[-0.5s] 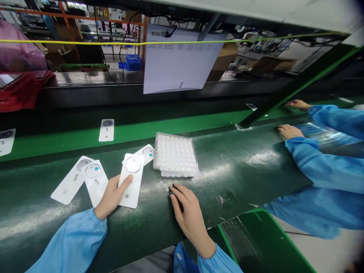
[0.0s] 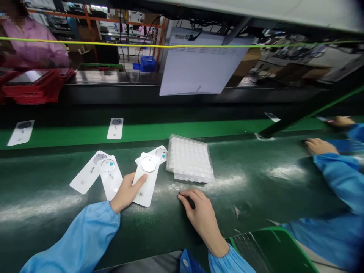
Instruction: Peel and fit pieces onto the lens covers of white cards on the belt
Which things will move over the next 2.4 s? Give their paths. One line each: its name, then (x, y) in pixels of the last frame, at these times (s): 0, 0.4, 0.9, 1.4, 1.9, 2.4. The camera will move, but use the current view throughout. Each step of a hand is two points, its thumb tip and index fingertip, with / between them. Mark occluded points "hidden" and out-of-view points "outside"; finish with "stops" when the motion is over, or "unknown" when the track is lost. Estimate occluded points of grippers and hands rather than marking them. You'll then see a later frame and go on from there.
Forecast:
white card with round lens cover: (145, 180) (147, 188) (141, 192) stops
small clear film piece: (178, 195) (160, 210) (145, 181) stops
left hand: (149, 174)/(144, 185) (150, 183)/(140, 163) (145, 181)/(149, 183) (146, 181)/(152, 184) (147, 185)/(148, 186) (146, 186)/(148, 182)
right hand: (180, 194)/(179, 195) (161, 205)/(162, 210) (147, 182)/(146, 181) (150, 183)/(148, 182) (149, 184)/(145, 184) (150, 182)/(149, 186)

